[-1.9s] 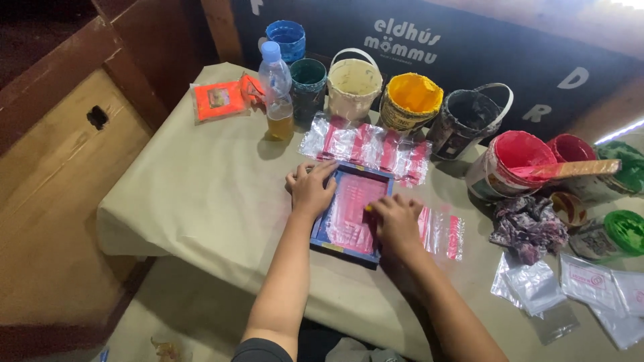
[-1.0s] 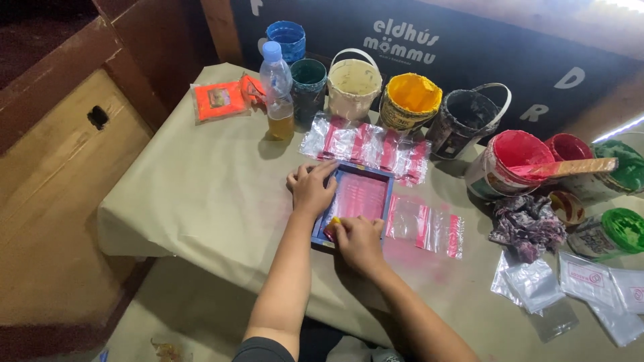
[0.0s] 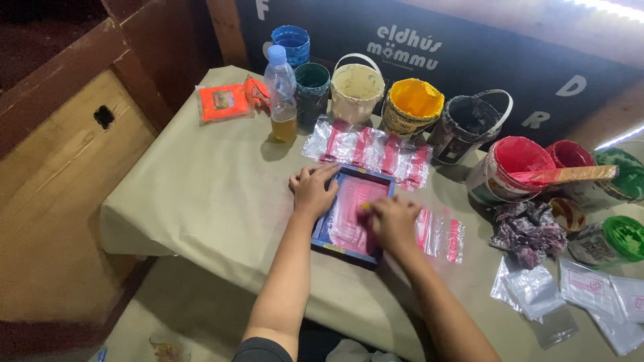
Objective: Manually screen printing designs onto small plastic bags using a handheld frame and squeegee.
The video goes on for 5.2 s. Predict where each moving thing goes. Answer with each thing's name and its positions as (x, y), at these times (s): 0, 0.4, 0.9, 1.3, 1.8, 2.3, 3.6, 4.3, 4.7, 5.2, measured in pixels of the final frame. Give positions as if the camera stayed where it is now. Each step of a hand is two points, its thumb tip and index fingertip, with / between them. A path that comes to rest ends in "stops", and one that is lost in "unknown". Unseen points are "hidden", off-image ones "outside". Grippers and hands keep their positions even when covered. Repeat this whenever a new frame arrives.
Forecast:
small yellow squeegee: (365, 207) (361, 209) (374, 192) (358, 209) (368, 187) (349, 225) (370, 208) (359, 238) (342, 234) (345, 227)
right hand: (371, 215)/(367, 210) (369, 218)/(361, 209) (379, 200)/(374, 196) (361, 217)/(358, 209) (371, 193)/(366, 190) (354, 234)/(348, 223) (379, 218)/(372, 209) (365, 245)/(361, 239) (343, 243)/(342, 237) (347, 232)/(347, 228)

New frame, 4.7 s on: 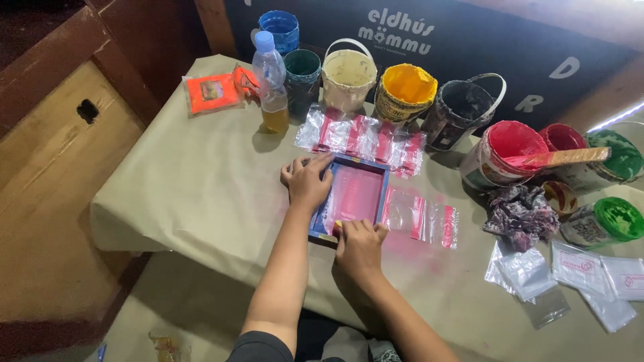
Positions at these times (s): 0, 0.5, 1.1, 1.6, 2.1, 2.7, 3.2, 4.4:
small yellow squeegee: (339, 224) (342, 217) (338, 237) (339, 239) (333, 236) (332, 235) (332, 235) (325, 239)
left hand: (328, 173)/(333, 159) (329, 172)/(335, 158) (332, 169)/(321, 169) (340, 188)/(323, 196) (335, 186)/(319, 197) (333, 187)/(322, 198) (334, 185)/(322, 199) (328, 182)/(325, 193)
right hand: (340, 233)/(340, 228) (345, 222)/(344, 218) (388, 228)/(381, 211) (440, 217)/(439, 214) (440, 221)/(439, 220) (443, 222)/(441, 220) (442, 222)/(440, 220) (385, 249)/(380, 231)

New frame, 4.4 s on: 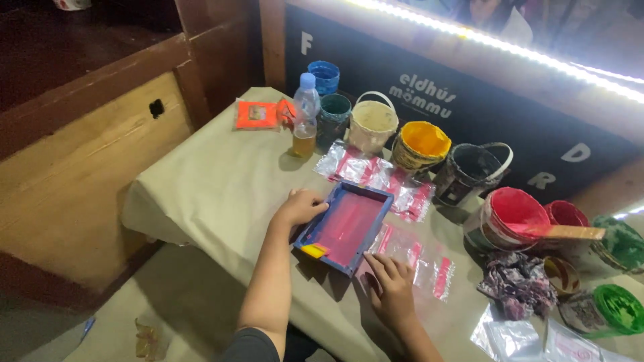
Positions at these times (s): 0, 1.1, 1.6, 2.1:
blue screen printing frame: (344, 227) (259, 188) stops
small yellow squeegee: (314, 250) (229, 206) stops
left hand: (329, 202)/(325, 211) (247, 167)/(236, 170) (324, 202)/(332, 192) (344, 212)/(347, 211)
right hand: (367, 275)/(366, 255) (299, 243)/(293, 225) (457, 265)/(456, 257) (453, 264)/(451, 262)

